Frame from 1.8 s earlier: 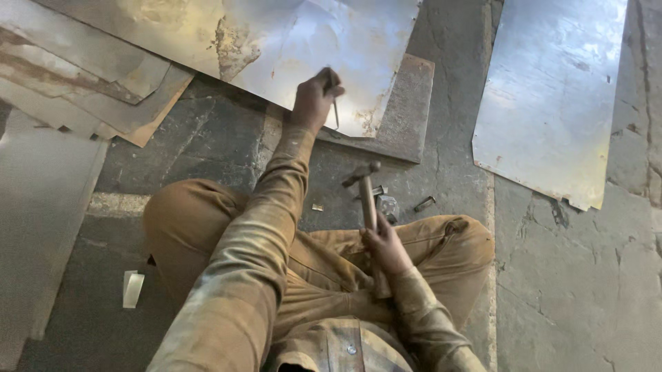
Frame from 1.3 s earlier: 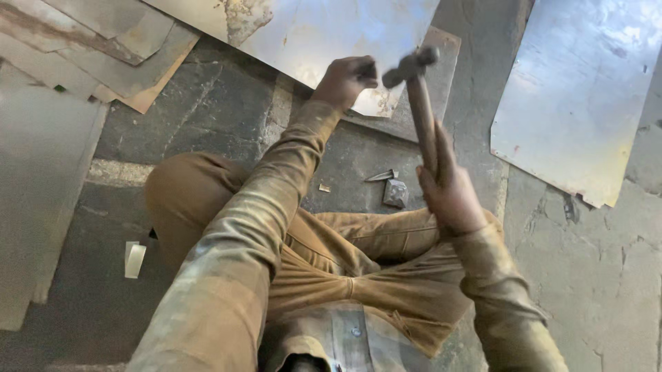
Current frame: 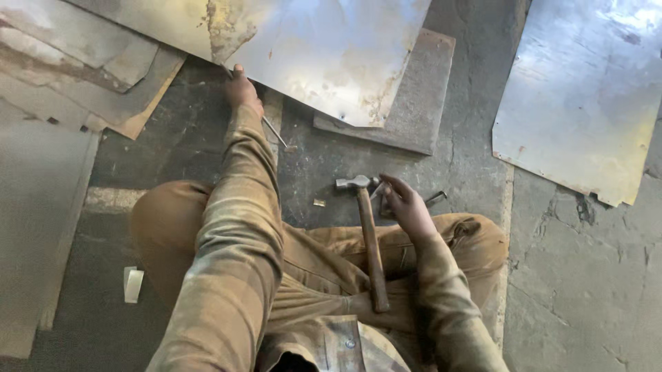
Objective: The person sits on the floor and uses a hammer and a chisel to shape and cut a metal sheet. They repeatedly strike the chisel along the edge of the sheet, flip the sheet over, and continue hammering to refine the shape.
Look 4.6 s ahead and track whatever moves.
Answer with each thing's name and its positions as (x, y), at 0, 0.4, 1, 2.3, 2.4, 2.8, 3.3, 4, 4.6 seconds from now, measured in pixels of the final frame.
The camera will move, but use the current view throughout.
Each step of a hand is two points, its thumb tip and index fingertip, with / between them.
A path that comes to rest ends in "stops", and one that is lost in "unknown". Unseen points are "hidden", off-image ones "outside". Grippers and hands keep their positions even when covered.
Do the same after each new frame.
ball-peen hammer with wooden handle: (369, 234) (369, 234) (369, 234) (422, 112) (442, 114) (406, 172) (364, 229) stops
thin steel chisel (punch): (263, 118) (315, 133) (305, 108) (362, 82) (355, 85) (339, 89) (257, 133) (306, 146) (312, 83)
large rust-stained metal sheet: (264, 39) (263, 48) (267, 60) (274, 70) (274, 70) (274, 70) (265, 50) (339, 64) (311, 78)
left hand: (233, 54)/(227, 63) (330, 96)/(329, 99) (320, 105)/(313, 120) (369, 91)/(365, 85) (368, 92)/(367, 85) (360, 89)/(359, 92) (218, 79)/(226, 85) (317, 109)/(318, 119) (308, 63)/(302, 62)
right hand: (386, 191)/(384, 180) (416, 136)/(407, 128) (412, 148)/(408, 140) (442, 162)/(451, 126) (442, 174)/(464, 115) (407, 213)/(418, 169) (390, 109)/(383, 116) (451, 127)/(446, 131) (444, 130)/(445, 131)

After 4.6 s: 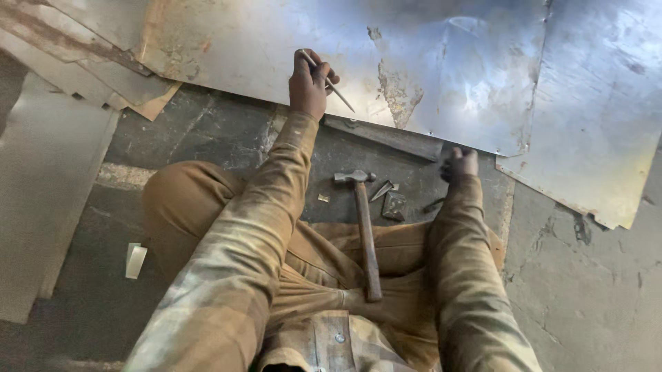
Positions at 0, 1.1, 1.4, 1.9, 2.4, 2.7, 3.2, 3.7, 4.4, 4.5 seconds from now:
ball-peen hammer with wooden handle: (366, 226) (432, 133) (384, 217) (360, 229) (360, 229) (360, 229) (360, 229) (377, 224) (437, 164) (416, 197)
thin steel chisel (punch): (327, 83) (378, 93) (373, 93) (256, 118) (313, 142) (313, 141) (330, 81) (341, 85) (367, 89) (359, 96)
large rust-stained metal sheet: (346, 57) (346, 57) (346, 57) (347, 63) (423, 89) (421, 89) (401, 79) stops
left hand: (325, 63)/(319, 62) (383, 100)/(378, 90) (374, 74)/(375, 80) (246, 80)/(237, 87) (324, 110)/(320, 117) (320, 111)/(317, 119) (333, 68)/(329, 68) (350, 68)/(344, 67) (373, 89)/(376, 88) (382, 92)/(381, 96)
right hand: (449, 141)/(451, 142) (437, 175)/(459, 129) (380, 221)/(383, 200) (412, 106)/(409, 112) (460, 139)/(455, 138) (454, 138)/(449, 141) (397, 192)/(403, 183) (371, 226)/(366, 227) (431, 206)/(456, 164) (408, 227)/(425, 187)

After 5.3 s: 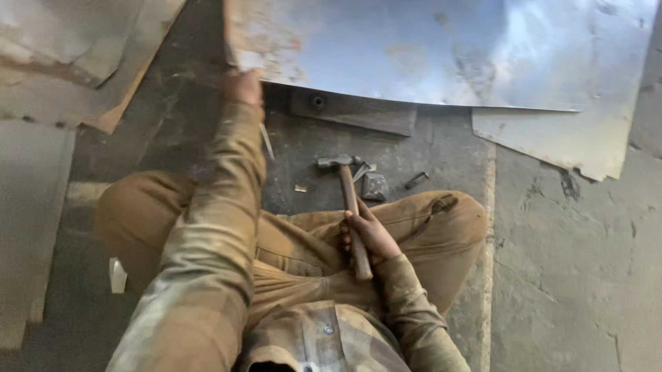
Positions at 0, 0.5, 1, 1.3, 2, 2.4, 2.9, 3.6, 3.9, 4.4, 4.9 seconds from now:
ball-peen hammer with wooden handle: (352, 209) (354, 208) (355, 207) (356, 208) (538, 166) (391, 174) (361, 218) stops
thin steel chisel (punch): (259, 122) (284, 97) (291, 68) (295, 69) (347, 65) (320, 77) (309, 51) (292, 10) (229, 56) (242, 109) (234, 88)
large rust-stained metal sheet: (409, 50) (433, 52) (434, 46) (434, 46) (434, 46) (434, 46) (422, 47) (427, 23) outside (250, 25) (244, 28)
left hand: (260, 68)/(256, 73) (302, 96)/(300, 100) (291, 50)/(286, 49) (294, 53)/(288, 51) (353, 73)/(353, 72) (335, 70)/(337, 71) (256, 2)/(257, 12) (306, 21)/(295, 27) (240, 20)/(238, 40) (247, 74)/(244, 84) (233, 48)/(230, 61)
right hand: (348, 215)/(348, 194) (351, 216)/(350, 194) (356, 212)/(349, 200) (358, 209)/(351, 201) (499, 136)/(549, 76) (387, 207)/(402, 163) (369, 117)/(363, 117) (396, 138)/(389, 141) (385, 39)/(377, 44) (341, 86)/(345, 91) (342, 95)/(343, 88)

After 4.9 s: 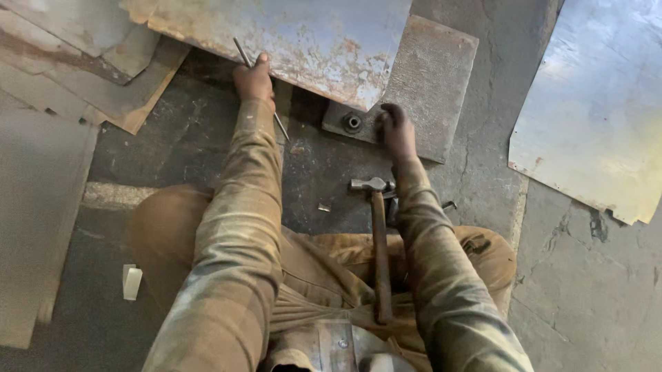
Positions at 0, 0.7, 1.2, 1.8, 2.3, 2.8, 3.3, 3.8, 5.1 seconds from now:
ball-peen hammer with wooden handle: (380, 241) (380, 241) (380, 241) (382, 229) (383, 227) (634, 190) (386, 222) (373, 234) (372, 227)
thin steel chisel (punch): (262, 90) (265, 110) (263, 84) (322, 81) (324, 79) (380, 82) (376, 123) (252, 99) (331, 78)
large rust-stained metal sheet: (284, 36) (285, 41) (286, 41) (263, 87) (263, 87) (263, 87) (263, 87) (287, 48) (348, 57)
left hand: (265, 48)/(259, 61) (268, 63)/(258, 79) (277, 66)/(266, 86) (321, 62)/(312, 59) (330, 61)/(324, 57) (389, 95)/(385, 90) (393, 117)/(393, 115) (246, 55)/(236, 63) (336, 61)/(331, 59)
right hand: (374, 109)/(375, 100) (369, 106)/(371, 110) (364, 105)/(368, 107) (364, 257)/(389, 217) (380, 229)/(376, 226) (523, 161)/(541, 137) (380, 238)/(390, 205) (367, 237)/(368, 216) (374, 230)/(367, 219)

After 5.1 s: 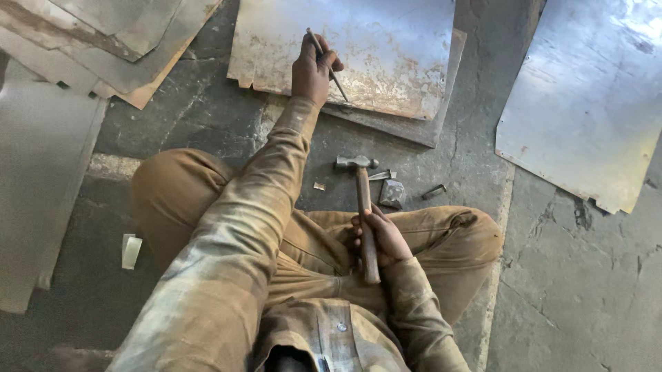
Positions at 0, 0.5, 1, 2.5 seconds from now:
ball-peen hammer with wooden handle: (365, 211) (401, 189) (437, 132) (366, 212)
thin steel chisel (punch): (328, 65) (383, 62) (372, 81) (311, 123)
large rust-stained metal sheet: (346, 50) (346, 50) (346, 50) (405, 53)
left hand: (333, 49)/(328, 47) (386, 71)/(383, 69) (373, 80)/(379, 79) (324, 94)/(320, 100)
right hand: (366, 212)/(360, 203) (390, 205)/(412, 171) (429, 169)/(447, 122) (364, 214)/(362, 195)

